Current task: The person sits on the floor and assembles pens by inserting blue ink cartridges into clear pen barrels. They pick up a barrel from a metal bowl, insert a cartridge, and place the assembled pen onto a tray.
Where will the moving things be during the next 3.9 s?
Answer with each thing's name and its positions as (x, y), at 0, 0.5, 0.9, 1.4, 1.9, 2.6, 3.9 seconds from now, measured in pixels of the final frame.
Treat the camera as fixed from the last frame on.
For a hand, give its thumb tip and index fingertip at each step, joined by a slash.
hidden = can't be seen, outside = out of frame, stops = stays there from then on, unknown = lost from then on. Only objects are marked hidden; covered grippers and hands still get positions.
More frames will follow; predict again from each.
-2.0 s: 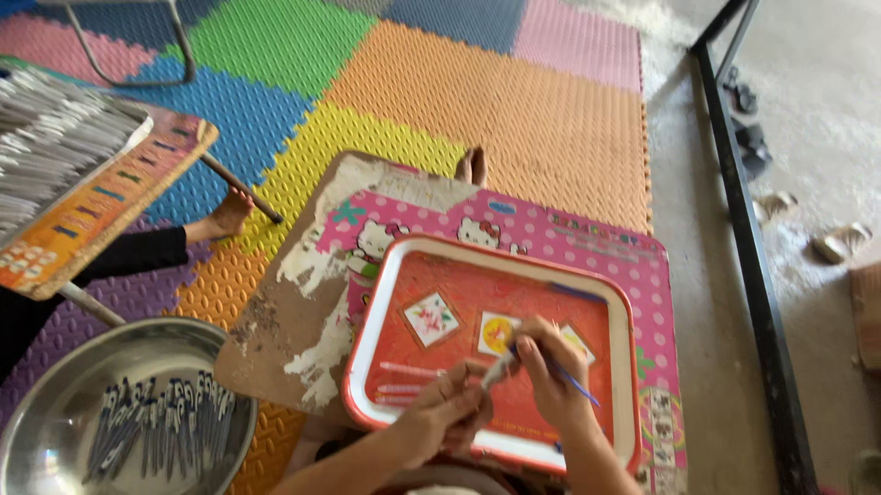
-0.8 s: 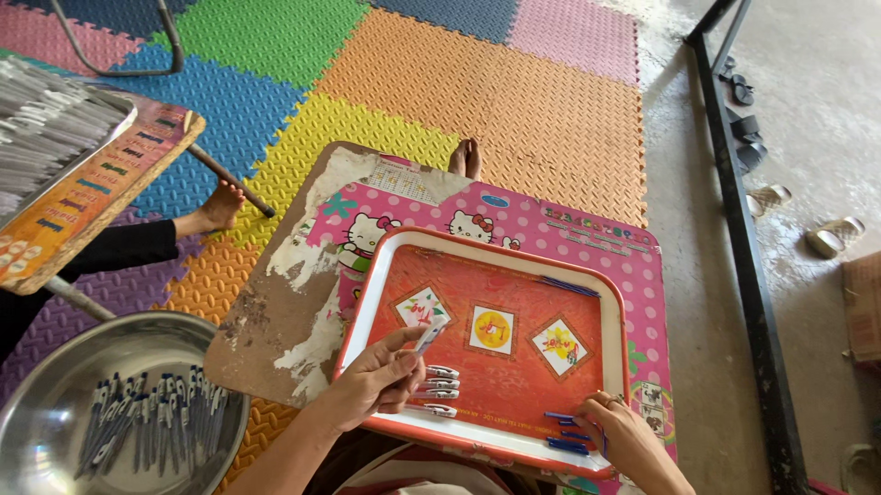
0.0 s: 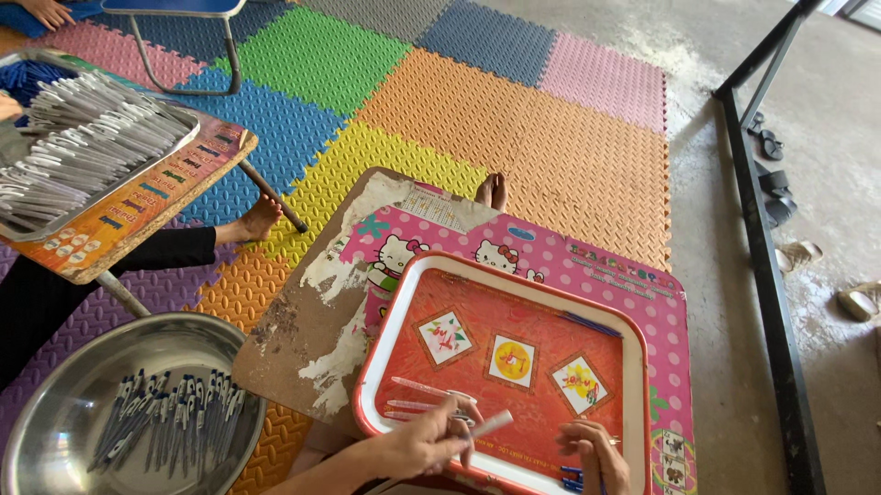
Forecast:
thin blue ink cartridge: (570, 453) (537, 433) (533, 425) (551, 431) (593, 348) (472, 313) (459, 429)
clear pen barrel with white clip: (476, 430) (477, 398) (473, 342) (455, 301) (408, 314) (423, 371) (411, 385)
thin blue ink cartridge: hidden hidden (489, 376) (504, 387) (581, 320) (589, 323) hidden
left hand: (466, 443)/(477, 425) (479, 404)/(503, 389) (475, 333)/(491, 340) (447, 287)/(463, 300) (397, 303)/(408, 312) (408, 386)/(411, 380) (237, 437)/(224, 428)
right hand: (580, 441)/(558, 432) (504, 415)/(499, 410) (498, 404)/(496, 396) (511, 401)/(508, 393) (581, 331)/(581, 324) (465, 296)/(470, 295) (440, 414)/(436, 381)

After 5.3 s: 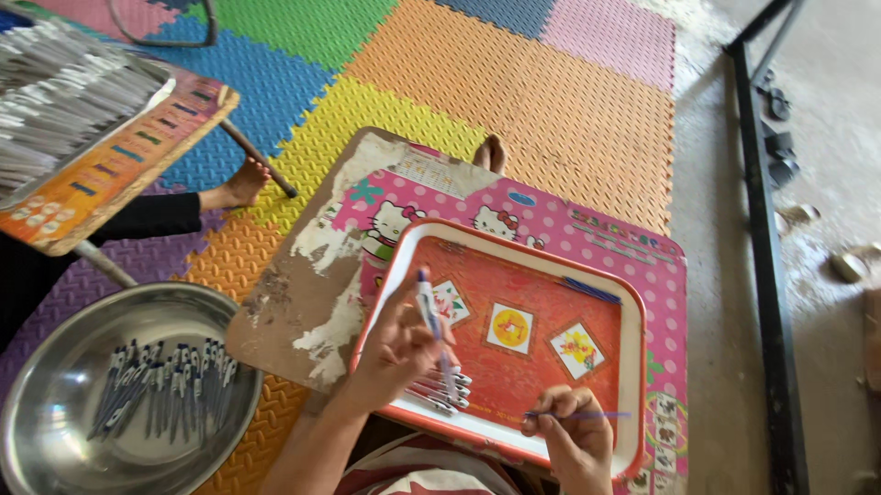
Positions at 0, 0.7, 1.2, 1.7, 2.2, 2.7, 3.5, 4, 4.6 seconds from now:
thin blue ink cartridge: (581, 415) (596, 422) (604, 417) (606, 401) (593, 439) (584, 370) (628, 405) (597, 406) (555, 408)
clear pen barrel with white clip: (436, 330) (516, 390) (525, 399) (528, 408) (524, 394) (515, 399) (472, 400) (465, 383) (493, 343)
blue pen plunger: (423, 276) (514, 342) (532, 356) (540, 352) (535, 341) (556, 359) (579, 380) (573, 443) hidden
left hand: (434, 344)/(420, 276) (511, 415)/(509, 335) (527, 419)/(529, 350) (529, 435)/(530, 352) (525, 418)/(523, 344) (511, 414)/(533, 369) (470, 404)/(492, 384) (463, 392)/(486, 365) (494, 342)/(512, 348)
right hand: (542, 417)/(561, 417) (535, 399)/(561, 408) (538, 402)/(551, 403) (543, 400)/(562, 401) (538, 396)/(548, 400) (543, 346)/(538, 355) (608, 379)/(599, 367) (564, 435)/(573, 428) (524, 361)/(518, 352)

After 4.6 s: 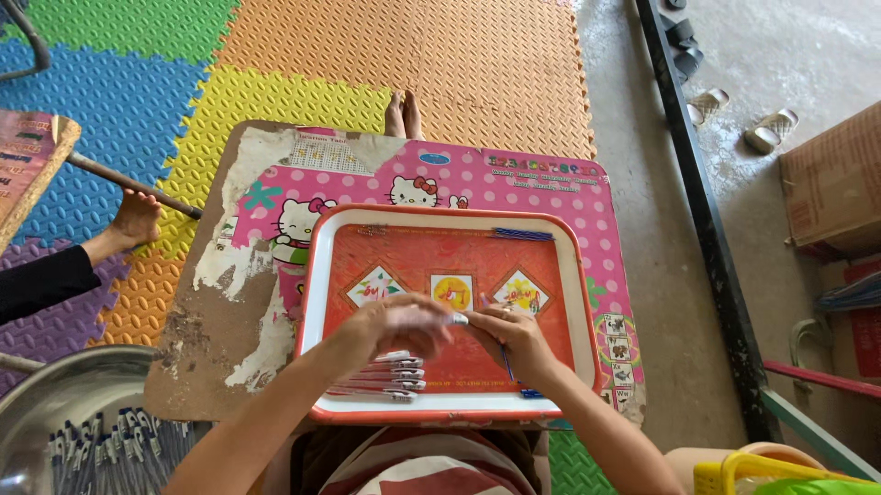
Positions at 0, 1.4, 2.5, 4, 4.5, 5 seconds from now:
thin blue ink cartridge: (507, 362) (540, 272) (601, 395) (449, 377) (460, 370) (524, 375)
clear pen barrel with white clip: (429, 318) (391, 251) (360, 333) (363, 348) stops
thin blue ink cartridge: hidden (493, 257) (522, 235) hidden hidden hidden
left hand: (425, 319)/(446, 319) (390, 266)/(388, 266) (369, 344)/(369, 336) (213, 431)/(188, 424) (190, 438)/(184, 425) (262, 331)/(254, 300)
right hand: (467, 325)/(459, 318) (523, 263)/(519, 258) (580, 363)/(580, 346) (424, 365)/(432, 361) (440, 360)/(444, 359) (489, 354)/(470, 358)

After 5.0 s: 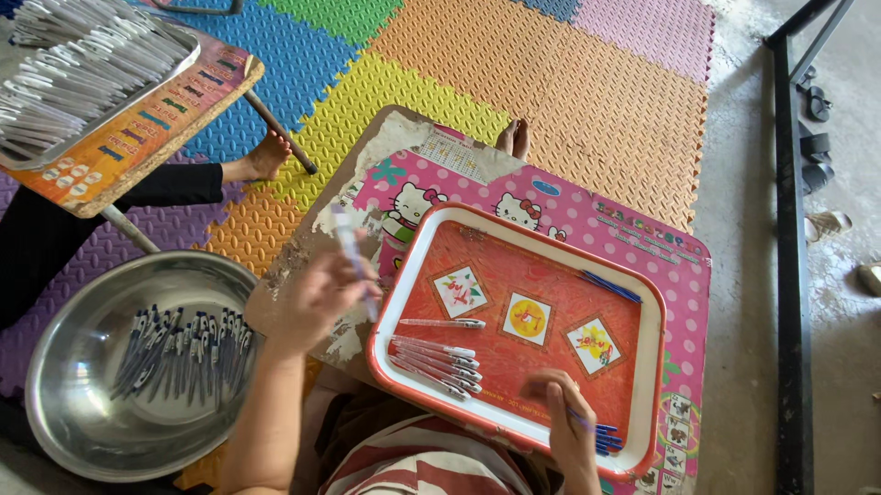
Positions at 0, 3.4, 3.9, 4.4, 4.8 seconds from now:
thin blue ink cartridge: (578, 418) hidden hidden (631, 405) (621, 418)
clear pen barrel with white clip: (355, 265) hidden (468, 277) (506, 352) (507, 363)
blue pen plunger: (337, 210) hidden (468, 230) (526, 304) (523, 313)
right hand: (549, 385)/(527, 382) (627, 456)/(604, 455) (678, 344)/(642, 351) (577, 398)/(574, 392) (545, 384)/(561, 391)

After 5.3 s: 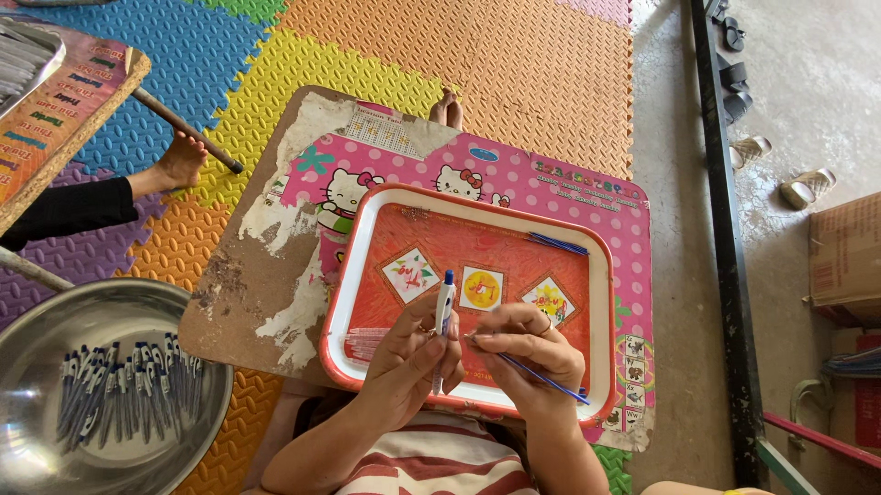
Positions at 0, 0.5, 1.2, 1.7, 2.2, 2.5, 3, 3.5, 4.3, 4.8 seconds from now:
thin blue ink cartridge: (534, 371) (540, 353) (542, 332) (553, 320) (543, 315) (548, 309) (616, 250) (561, 344) (560, 366) (559, 381)
clear pen barrel with white clip: (440, 334) (456, 345) (462, 343) (436, 319) (449, 321) (458, 322) (447, 322) (416, 300) outside (459, 348)
blue pen plunger: (449, 278) (466, 292) (471, 292) (448, 267) (470, 284) (493, 269) (533, 243) (556, 380) hidden hidden
left hand: (440, 346)/(449, 301) (457, 359)/(468, 308) (468, 360)/(471, 312) (438, 333)/(448, 300) (442, 346)/(465, 326) (448, 342)/(478, 319) (441, 341)/(472, 324) (415, 307)/(434, 301) outside (453, 357)/(463, 343)
right hand: (476, 353)/(479, 345) (476, 345)/(493, 346) (480, 334)/(499, 332) (512, 287)/(496, 263) (502, 272)/(477, 282) (480, 283)/(475, 286) (556, 219)/(542, 226) (567, 344)/(556, 339) (531, 363)/(545, 358) (527, 368)/(523, 334)

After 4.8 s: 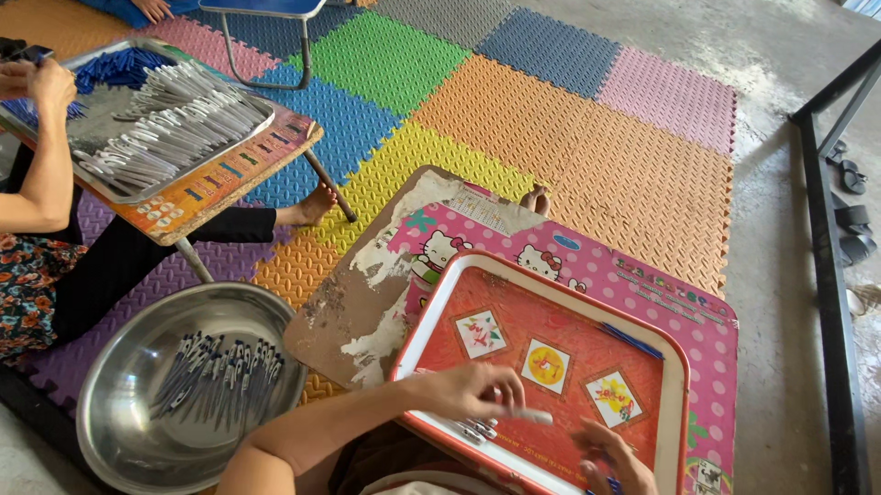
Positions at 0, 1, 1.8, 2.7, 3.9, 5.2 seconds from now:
thin blue ink cartridge: (613, 484) (576, 474) (564, 448) (565, 441) (530, 399) (528, 426)
clear pen barrel with white clip: (515, 411) (516, 378) (499, 327) (477, 378) (480, 345) (461, 376)
thin blue ink cartridge: hidden (532, 419) (517, 391) (527, 398) hidden hidden
left hand: (507, 418)/(519, 408) (523, 361)/(536, 352) (517, 299)/(530, 290) (508, 384)/(500, 385) (474, 321)/(480, 318) (274, 399)/(271, 397)
right hand: (578, 458)/(579, 422) (537, 438)/(530, 426) (519, 410)/(513, 375) (540, 408)/(527, 390) (497, 371)/(495, 347) (505, 404)/(502, 380)

